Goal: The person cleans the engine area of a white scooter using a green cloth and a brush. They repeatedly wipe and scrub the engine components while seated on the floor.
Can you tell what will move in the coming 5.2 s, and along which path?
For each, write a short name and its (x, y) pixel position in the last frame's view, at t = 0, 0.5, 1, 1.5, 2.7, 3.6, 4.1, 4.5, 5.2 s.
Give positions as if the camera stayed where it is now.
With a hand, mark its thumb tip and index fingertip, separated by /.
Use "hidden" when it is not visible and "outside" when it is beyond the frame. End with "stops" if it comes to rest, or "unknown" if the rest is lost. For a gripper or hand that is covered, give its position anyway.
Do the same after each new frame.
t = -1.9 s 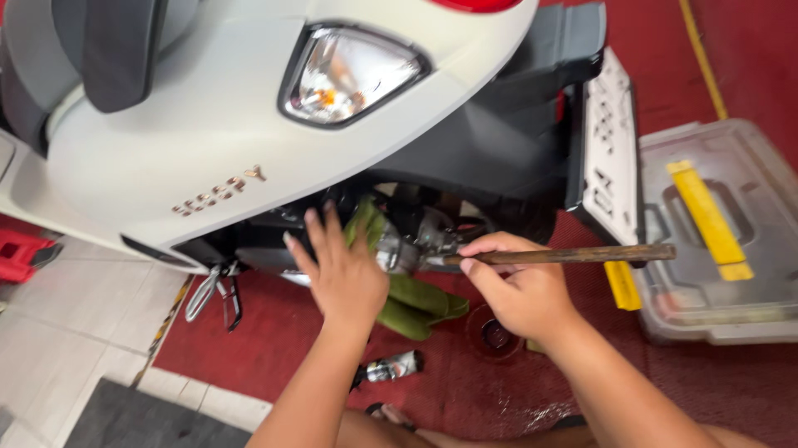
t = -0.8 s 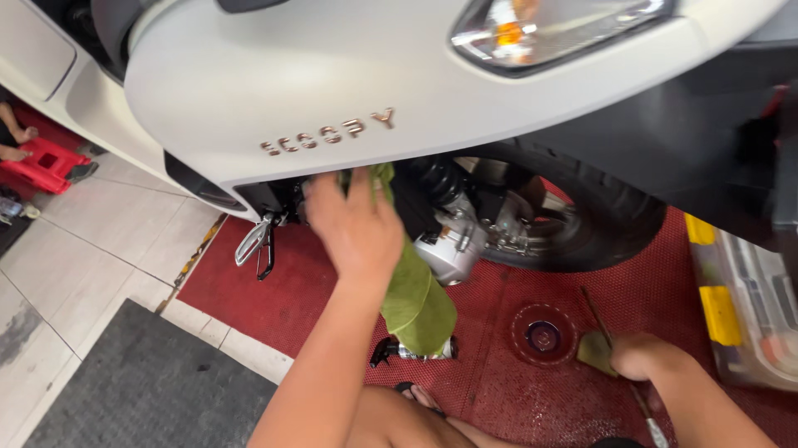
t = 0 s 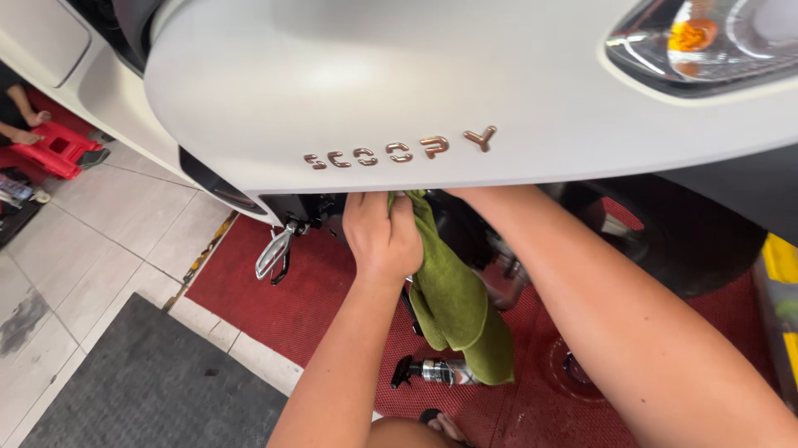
green cloth: (451, 292) (454, 291) (453, 295) (455, 296) (467, 284) stops
long wooden-handled brush: hidden hidden (688, 416) (714, 421) (766, 273) (764, 249) (760, 268) outside outside
left hand: (402, 195)/(402, 174) (399, 195)/(395, 173) (397, 193)/(395, 172) (392, 185)/(390, 162) (428, 156)/(418, 132) (416, 155)/(412, 139) (413, 152)/(410, 138) (414, 148)/(404, 135) (414, 151)/(412, 131)
right hand: (408, 123)/(410, 100) (398, 120)/(404, 91) (540, 244)/(543, 223) (694, 406)/(689, 394) (575, 238)/(572, 230) (569, 217)/(570, 212) (571, 236)/(567, 223) (583, 227)/(576, 220) (560, 212)/(557, 208)

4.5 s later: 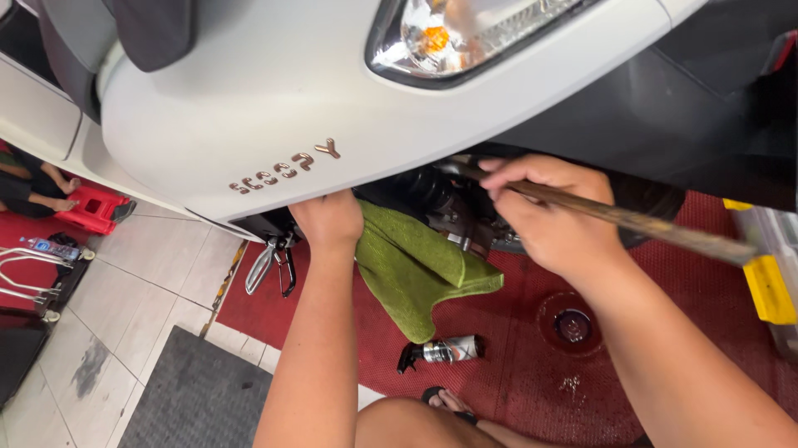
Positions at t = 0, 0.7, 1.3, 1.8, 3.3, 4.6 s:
green cloth: (411, 265) (411, 264) (410, 277) (347, 316) (401, 248) (411, 245)
long wooden-handled brush: (592, 209) (574, 183) (535, 263) (544, 297) (261, 374) (349, 309)
left hand: (337, 155)/(329, 144) (337, 157)/(334, 140) (352, 223)/(319, 185) (283, 279)/(290, 258) (404, 230)/(360, 199) (408, 225)/(368, 191)
right hand: (490, 197)/(483, 191) (466, 187)/(462, 184) (436, 197)/(430, 194) (453, 212)/(444, 200) (372, 218)/(360, 218) (391, 196)/(372, 195)

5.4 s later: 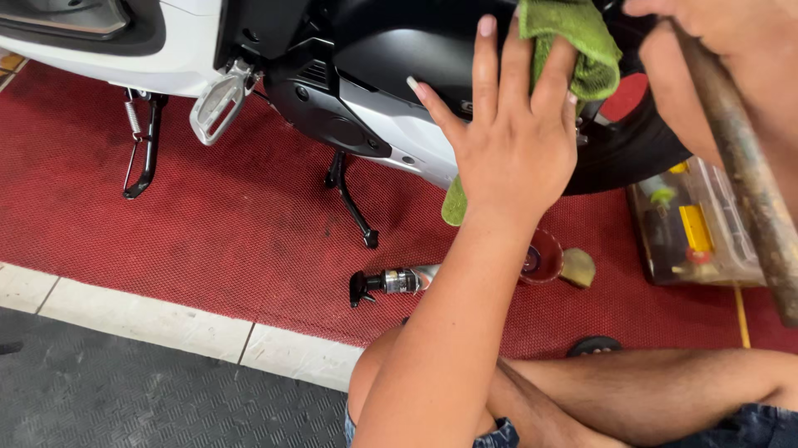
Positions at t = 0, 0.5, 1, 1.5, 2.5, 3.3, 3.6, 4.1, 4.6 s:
green cloth: (561, 60) (567, 63) (564, 66) (546, 100) (478, 70) (532, 207) (501, 259) (541, 116) (529, 23)
long wooden-handled brush: (729, 131) (763, 48) (755, 60) outside (740, 300) (682, 290) (680, 293) (707, 279) (706, 287)
left hand: (564, 95)/(562, 40) (562, 102)/(566, 45) (559, 103)/(563, 52) (524, 131)/(526, 85) (588, 35)/outside (504, 131)/(483, 71) (487, 191)/(461, 176) (576, 94)/(538, 98) (546, 58)/(532, 52)
right hand: (647, 23)/(625, 10) (671, 41)/(664, 36) (670, 51)/(672, 54) (715, 54)/(706, 49) (677, 283)/(670, 270) (649, 290)/(637, 273) (649, 292)/(634, 276) (675, 275)/(665, 262) (651, 280)/(640, 266)

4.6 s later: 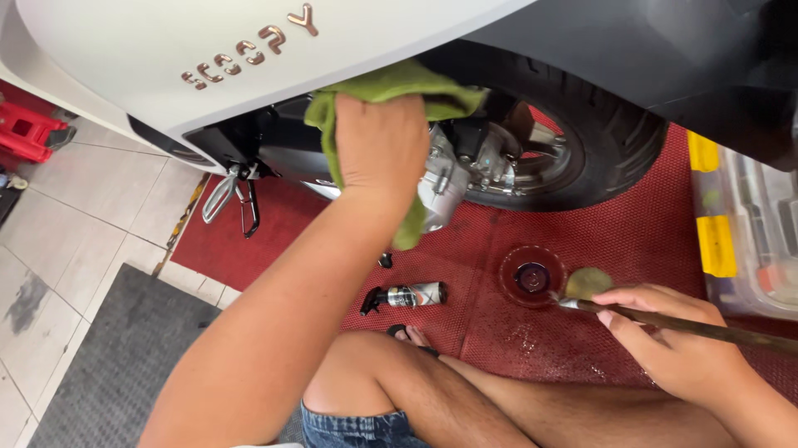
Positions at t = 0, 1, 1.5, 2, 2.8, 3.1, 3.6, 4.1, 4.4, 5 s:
green cloth: (380, 97) (377, 137) (361, 149) (341, 157) (339, 164) (335, 156) (335, 162) (338, 165) (335, 163) (376, 156)
long wooden-handled brush: (686, 326) (563, 180) (527, 228) (614, 177) (599, 216) (503, 243) (490, 217) (449, 182) (407, 160) (418, 148)
left hand: (406, 117)/(400, 114) (392, 139)/(383, 88) (384, 124)/(365, 79) (370, 143)/(366, 100) (364, 153)/(366, 114) (361, 150)/(364, 113) (357, 149)/(364, 117) (355, 148)/(363, 120) (351, 149)/(360, 121) (396, 153)/(380, 101)
right hand: (604, 313)/(600, 295) (485, 163)/(476, 156) (478, 176)/(472, 160) (512, 154)/(515, 148) (490, 174)/(494, 162) (452, 196)/(451, 177) (443, 174)/(434, 157) (459, 184)/(453, 191) (428, 168)/(429, 170) (421, 158)/(434, 163)

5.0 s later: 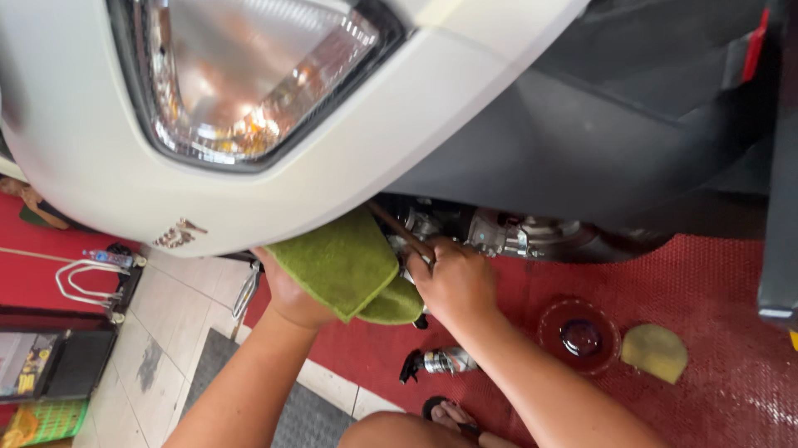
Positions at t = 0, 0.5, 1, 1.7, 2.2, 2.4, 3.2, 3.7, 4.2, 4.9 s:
green cloth: (347, 268) (344, 274) (344, 271) (390, 248) (384, 249) (387, 254) (389, 251) (394, 252) (393, 239) (331, 251)
long wooden-handled brush: (405, 234) (394, 247) (413, 246) (472, 279) (539, 364) (492, 372) (533, 303) (526, 300) (534, 311) (622, 348)
left hand: (370, 258)/(342, 214) (367, 253)/(347, 219) (380, 264)/(355, 218) (392, 271)/(389, 257) (385, 288)/(394, 258) (385, 290)/(391, 265) (381, 291)/(383, 273) (387, 288)/(379, 282) (396, 296)/(390, 269) (328, 242)/(303, 204)
right hand: (409, 245)/(426, 245) (406, 261)/(415, 250) (426, 259)/(432, 250) (468, 278)/(457, 273) (504, 317)/(489, 310) (486, 358)/(478, 341) (486, 273)/(456, 283) (506, 255)/(487, 302) (497, 262)/(474, 302) (566, 346)/(569, 330)

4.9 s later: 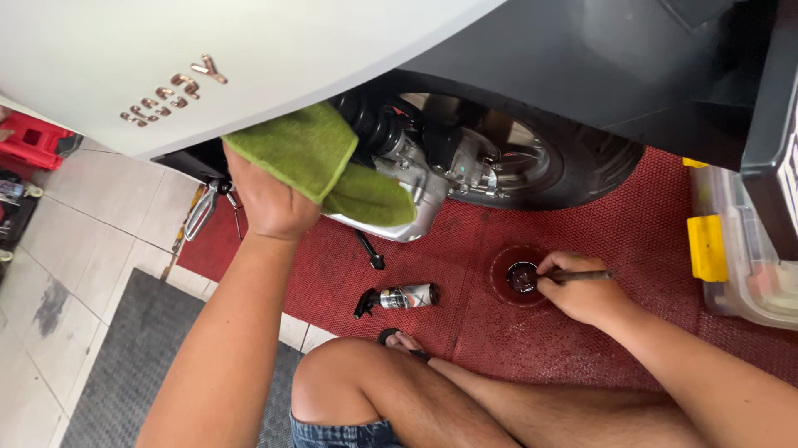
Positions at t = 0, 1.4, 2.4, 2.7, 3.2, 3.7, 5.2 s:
green cloth: (318, 162) (346, 230) (378, 226) stops
long wooden-handled brush: (567, 276) (488, 179) (462, 168) (474, 173) (518, 190) (520, 185) (495, 178)
left hand: (317, 151)/(292, 107) (358, 224)/(350, 201) (422, 207)/(415, 188) stops
right hand: (521, 274)/(524, 262) (444, 174)/(433, 169) (447, 164)/(434, 159) (443, 177)/(435, 166) (440, 188)/(436, 186) (451, 178)/(449, 170) (438, 147)/(435, 141)

